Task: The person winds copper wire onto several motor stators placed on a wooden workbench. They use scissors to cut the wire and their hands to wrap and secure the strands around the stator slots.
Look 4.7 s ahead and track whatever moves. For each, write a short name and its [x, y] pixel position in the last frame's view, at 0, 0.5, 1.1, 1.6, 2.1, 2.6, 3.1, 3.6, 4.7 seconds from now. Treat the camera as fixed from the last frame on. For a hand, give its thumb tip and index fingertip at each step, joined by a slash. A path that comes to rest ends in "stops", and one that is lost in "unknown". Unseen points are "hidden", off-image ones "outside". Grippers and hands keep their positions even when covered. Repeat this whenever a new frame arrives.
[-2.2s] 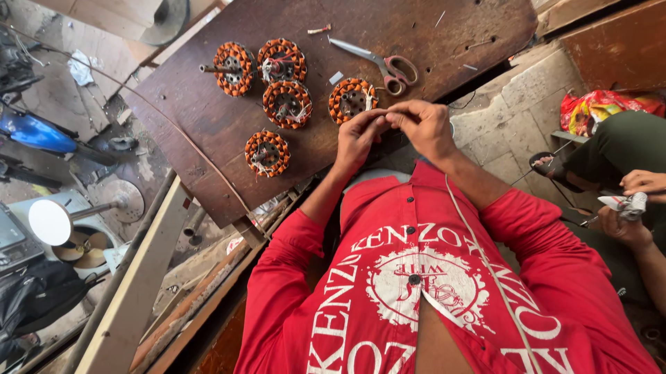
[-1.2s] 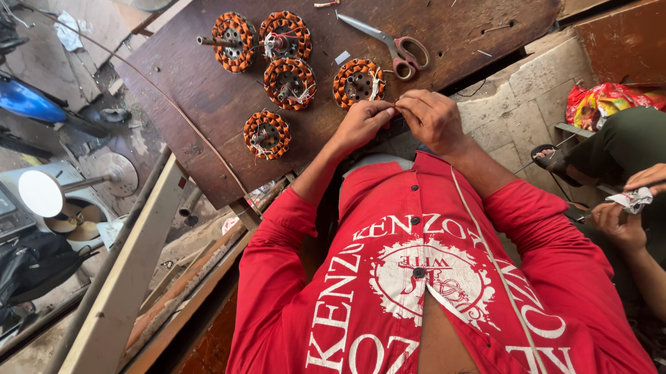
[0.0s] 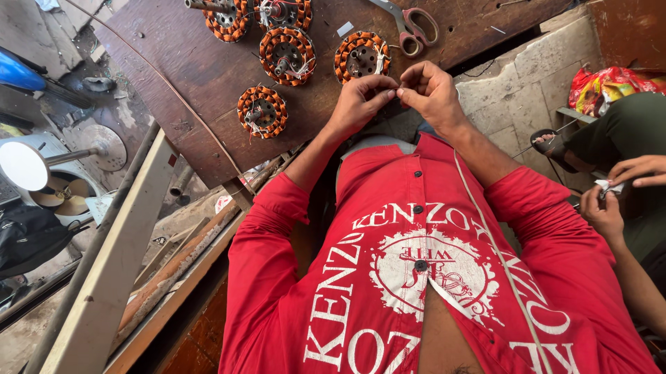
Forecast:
left hand: [392, 92]/[395, 87] [391, 88]/[392, 85] [387, 91]/[387, 85] [325, 86]/[328, 83] [335, 95]/[337, 91] [382, 96]/[384, 96] [381, 103]/[385, 103] [380, 109]/[386, 106] [381, 109]/[384, 103]
right hand: [401, 92]/[405, 80] [401, 90]/[402, 79] [395, 94]/[401, 89] [367, 112]/[365, 93] [389, 100]/[391, 94] [392, 120]/[388, 110] [399, 118]/[399, 109] [394, 112]/[393, 105] [382, 104]/[379, 107]

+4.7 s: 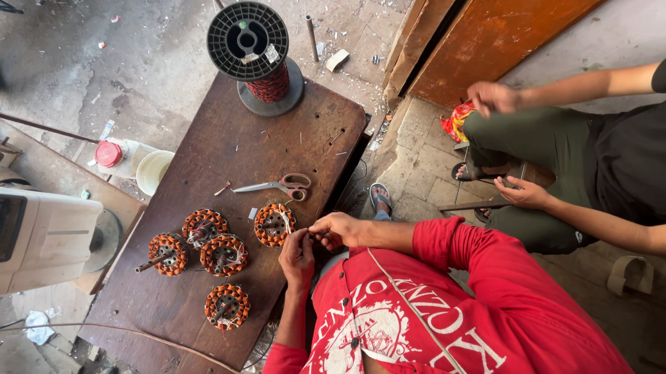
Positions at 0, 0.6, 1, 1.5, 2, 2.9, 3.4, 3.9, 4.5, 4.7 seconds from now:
right hand: [309, 230]/[310, 233] [312, 237]/[313, 234] [316, 239]/[320, 235] [318, 240]/[319, 235] [317, 236]/[323, 230] [312, 233]/[315, 235] [317, 235]/[325, 231] [319, 234]/[322, 229] [316, 233]/[317, 230] [312, 231]/[313, 234]

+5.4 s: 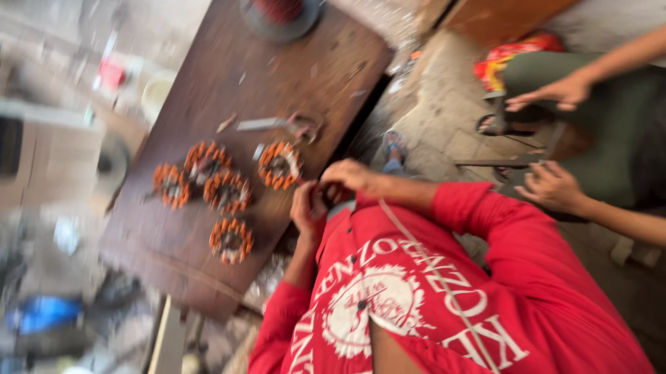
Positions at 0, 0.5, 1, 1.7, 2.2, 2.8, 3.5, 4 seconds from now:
wooden workbench drawer: hidden [368, 130] [395, 114] stops
left hand: [314, 190]/[315, 185] [316, 193]/[313, 190] [319, 198]/[294, 184] [310, 203]/[295, 191] [354, 159]/[356, 154] [441, 261]/[457, 255] [436, 311]/[460, 304] [396, 219]/[411, 212]
right hand: [328, 176]/[327, 187] [352, 143]/[355, 133] [403, 132]/[411, 140] [368, 143]/[374, 142] [390, 147]/[393, 151] [449, 224]/[441, 207] [449, 250]/[442, 234] [395, 214]/[393, 199]

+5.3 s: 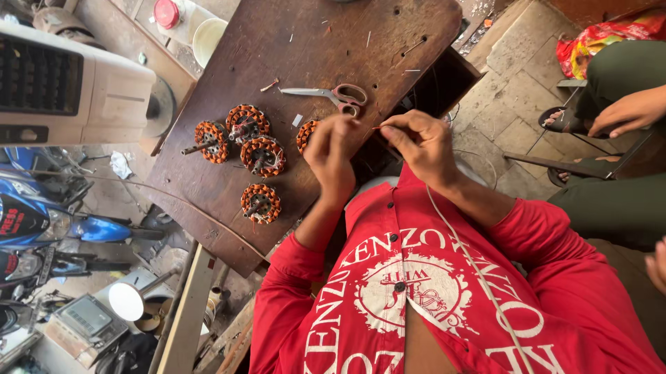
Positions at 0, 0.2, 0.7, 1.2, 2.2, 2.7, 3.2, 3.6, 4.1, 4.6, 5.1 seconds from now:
copper-wound motor stator with shaft and lead wires: [311, 137] [311, 137] [311, 137] [311, 137] [311, 137] [318, 135] [359, 173] [357, 180] [354, 192] [353, 192] [365, 183]
short piece of red wire: [377, 128] [371, 135] [370, 128] [374, 137] [358, 154] [345, 127] [339, 128] [335, 139] [338, 127] [334, 141] [350, 136]
left hand: [344, 121]/[349, 114] [354, 128]/[364, 122] [365, 125]/[368, 123] [371, 145]/[369, 135] [352, 156]/[349, 159] [319, 144]/[315, 136] [347, 152]/[349, 142] [347, 157]/[353, 147] [341, 161]/[356, 157] [338, 155]/[356, 157] [357, 145]/[366, 150]
right hand: [386, 126]/[384, 124] [380, 134]/[381, 130] [377, 131]/[378, 125] [380, 139]/[380, 131] [365, 156]/[363, 146] [368, 126]/[359, 119] [364, 118]/[347, 115] [357, 130]/[338, 127] [348, 133]/[331, 137] [347, 137]/[336, 136] [358, 131]/[354, 131]

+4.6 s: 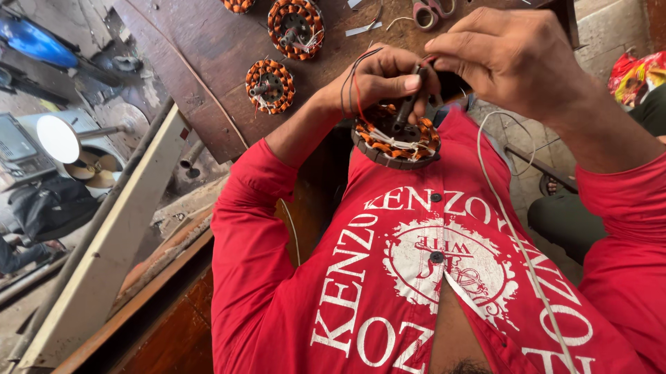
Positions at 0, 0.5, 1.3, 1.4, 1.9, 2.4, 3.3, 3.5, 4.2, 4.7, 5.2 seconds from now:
copper-wound motor stator with shaft and lead wires: [396, 134] [410, 130] [406, 131] [404, 132] [384, 146] [371, 159] [408, 116] [408, 113] [383, 17] [387, 23] [387, 23]
short piece of red wire: [429, 59] [448, 62] [437, 70] [442, 66] [419, 46] [395, 47] [443, 53] [443, 49] [399, 16] [410, 21] [408, 25]
left hand: [421, 80]/[434, 94] [449, 77]/[447, 90] [445, 81]/[443, 89] [440, 84]/[439, 94] [376, 80]/[399, 84] [351, 88]/[375, 97] [432, 75]/[443, 64] [433, 70]/[444, 55] [384, 27]/[387, 10] [394, 92]/[390, 67] [396, 89]/[398, 67]
right hand: [446, 62]/[436, 54] [461, 59]/[458, 58] [464, 65]/[447, 59] [462, 60]/[443, 56] [453, 52]/[444, 33] [419, 56]/[406, 46] [464, 48]/[460, 43] [454, 50]/[448, 43] [388, 40]/[393, 29] [397, 32]/[403, 25] [396, 41]/[406, 26]

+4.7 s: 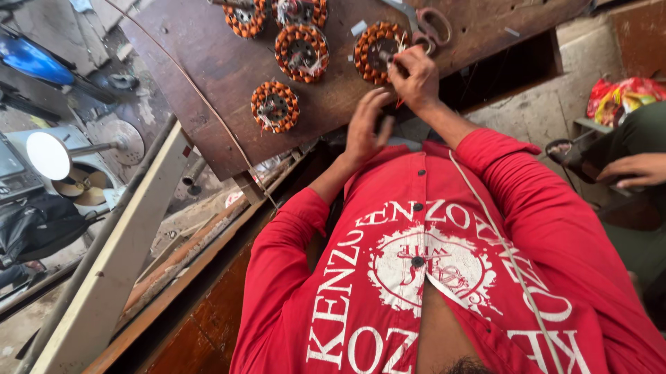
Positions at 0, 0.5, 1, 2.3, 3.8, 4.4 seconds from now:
left hand: [388, 118]/[384, 95] [389, 115]/[391, 95] [401, 109]/[394, 98] [373, 84]/[375, 81] [388, 80]/[390, 71] [391, 78]/[390, 70]
right hand: [390, 63]/[395, 57] [389, 71]/[397, 58] [391, 65]/[393, 61] [393, 70]/[399, 52] [401, 85]/[400, 66] [393, 81]/[396, 78]

